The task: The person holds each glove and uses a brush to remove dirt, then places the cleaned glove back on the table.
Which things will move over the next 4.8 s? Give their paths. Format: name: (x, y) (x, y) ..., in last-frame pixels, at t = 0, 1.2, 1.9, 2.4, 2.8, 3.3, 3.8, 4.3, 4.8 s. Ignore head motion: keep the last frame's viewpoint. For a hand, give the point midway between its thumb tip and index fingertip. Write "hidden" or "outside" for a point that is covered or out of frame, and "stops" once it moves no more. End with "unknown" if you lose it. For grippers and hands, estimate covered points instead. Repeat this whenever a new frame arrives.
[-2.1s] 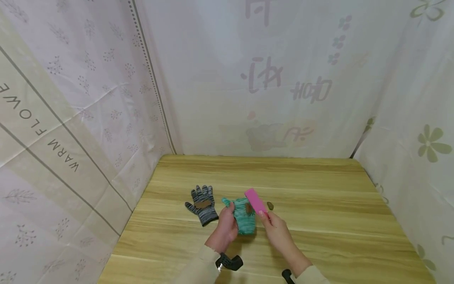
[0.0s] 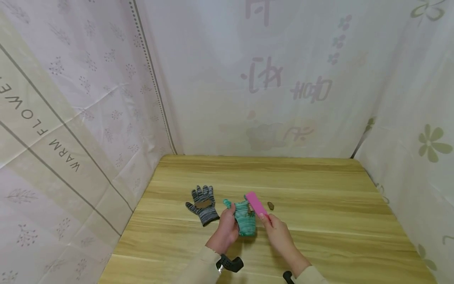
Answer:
pink brush: (258, 206) (260, 204) (256, 204) (260, 203) (262, 203) (263, 203) stops

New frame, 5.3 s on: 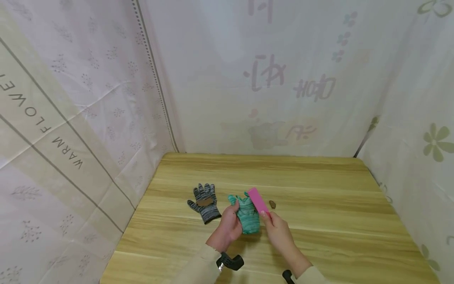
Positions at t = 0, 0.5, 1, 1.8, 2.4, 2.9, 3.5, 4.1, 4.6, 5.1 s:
green knit glove: (248, 215) (250, 216) (252, 215) (255, 213) (248, 211) (248, 207) (245, 205) stops
pink brush: (259, 203) (264, 201) (268, 201) (275, 202) (277, 204) (274, 209) (270, 212) (281, 203) (282, 207) (278, 209)
small brown dirt clump: (258, 207) (260, 207) (263, 207) (269, 207) hidden hidden hidden hidden hidden hidden
left hand: (249, 200) (252, 201) (254, 201) (256, 199) (251, 199) (250, 198) (244, 202) (237, 200) (219, 206) (209, 208)
right hand: (271, 217) (276, 216) (280, 217) (286, 216) (288, 219) (286, 223) (283, 226) (290, 217) (289, 220) (286, 223)

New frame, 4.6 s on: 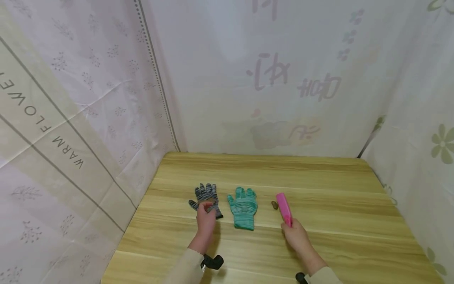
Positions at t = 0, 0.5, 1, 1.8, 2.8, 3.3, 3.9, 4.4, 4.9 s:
gray striped knit glove: (208, 200) (208, 203) (208, 203) (211, 200) (220, 198) (218, 204) (227, 208) (237, 210) (244, 215)
flat brown dirt patch: (207, 202) (208, 202) (207, 203) (210, 199) (221, 194) (219, 200) (228, 203) (238, 206) (244, 210)
left hand: (221, 207) (211, 209) (208, 208) (207, 204) (220, 197) (220, 196) (232, 199) (241, 200) (247, 203)

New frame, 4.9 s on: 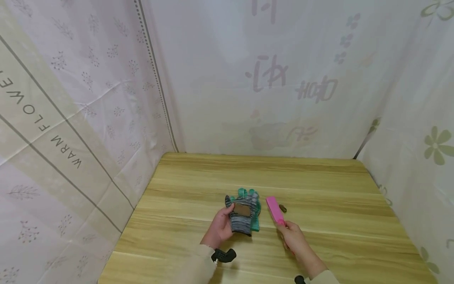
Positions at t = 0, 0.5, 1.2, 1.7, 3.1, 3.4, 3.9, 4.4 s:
gray striped knit glove: (243, 215) (245, 215) (248, 214) (250, 215) (254, 219) (254, 219) (254, 220) (252, 217)
pink brush: (275, 211) (271, 211) (265, 209) (265, 209) (256, 208) (255, 208) (257, 210) (262, 209)
flat brown dirt patch: (243, 210) (244, 209) (248, 207) (251, 208) hidden hidden hidden (253, 209)
left hand: (245, 203) (246, 204) (249, 201) (252, 202) (256, 204) (256, 205) (254, 206) (252, 204)
right hand: (284, 225) (279, 224) (273, 225) (273, 225) (267, 221) (267, 221) (270, 222) (275, 220)

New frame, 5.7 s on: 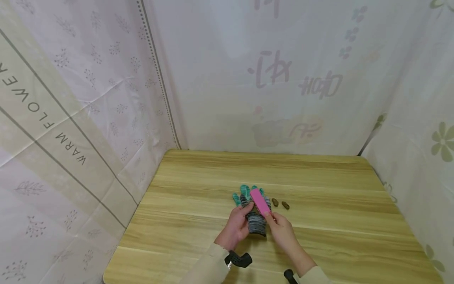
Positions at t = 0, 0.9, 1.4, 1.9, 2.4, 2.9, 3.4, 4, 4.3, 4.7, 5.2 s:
gray striped knit glove: (256, 216) (256, 218) (258, 222) (260, 223) (258, 224) (256, 225) (255, 222) (252, 221) (250, 221) (256, 225) (253, 224)
pink brush: (261, 203) (259, 203) (257, 202) (260, 204) (260, 205) (258, 207) (256, 207) (256, 209) stops
left hand: (261, 202) (261, 203) (265, 209) (266, 211) (263, 210) (260, 208) (260, 208) (256, 207) (256, 207) (265, 210) (259, 210)

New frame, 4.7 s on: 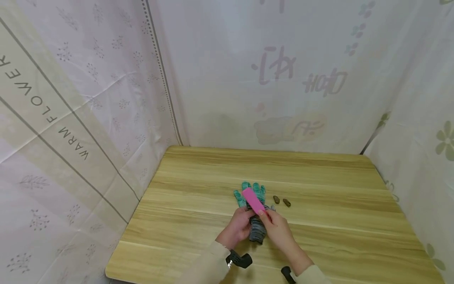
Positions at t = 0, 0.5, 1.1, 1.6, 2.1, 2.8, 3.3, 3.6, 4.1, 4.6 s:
gray striped knit glove: (258, 222) (255, 221) (249, 217) (252, 216) (254, 218) (252, 220) (249, 218) stops
left hand: (266, 207) (260, 207) (255, 201) (257, 200) (263, 204) (259, 207) (255, 202) stops

